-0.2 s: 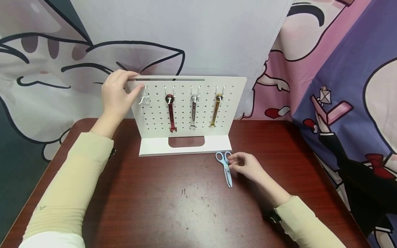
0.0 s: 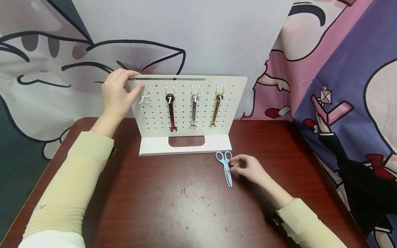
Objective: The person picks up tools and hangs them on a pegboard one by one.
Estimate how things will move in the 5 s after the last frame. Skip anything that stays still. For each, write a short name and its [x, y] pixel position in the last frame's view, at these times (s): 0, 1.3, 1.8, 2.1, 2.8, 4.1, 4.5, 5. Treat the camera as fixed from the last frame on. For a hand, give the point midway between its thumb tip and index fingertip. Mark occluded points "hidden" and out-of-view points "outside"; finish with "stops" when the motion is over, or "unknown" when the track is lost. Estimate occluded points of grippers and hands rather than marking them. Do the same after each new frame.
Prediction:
light blue scissors: [225, 165] [225, 165] [226, 165] [227, 166] [228, 165] [208, 155] [198, 147] [184, 138]
right hand: [230, 166] [228, 173] [228, 174] [229, 174] [231, 174] [214, 162] [202, 154] [186, 144]

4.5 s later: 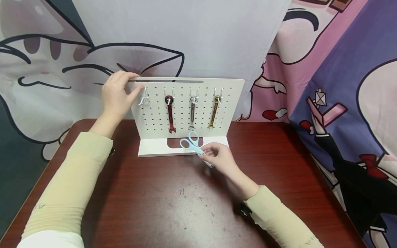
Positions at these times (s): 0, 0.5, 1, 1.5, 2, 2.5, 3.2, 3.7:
light blue scissors: [196, 148] [183, 139] [168, 128] [155, 118] [152, 114] [151, 113] [145, 110] [145, 110]
right hand: [200, 155] [185, 144] [170, 133] [156, 124] [152, 119] [149, 118] [149, 119] [159, 123]

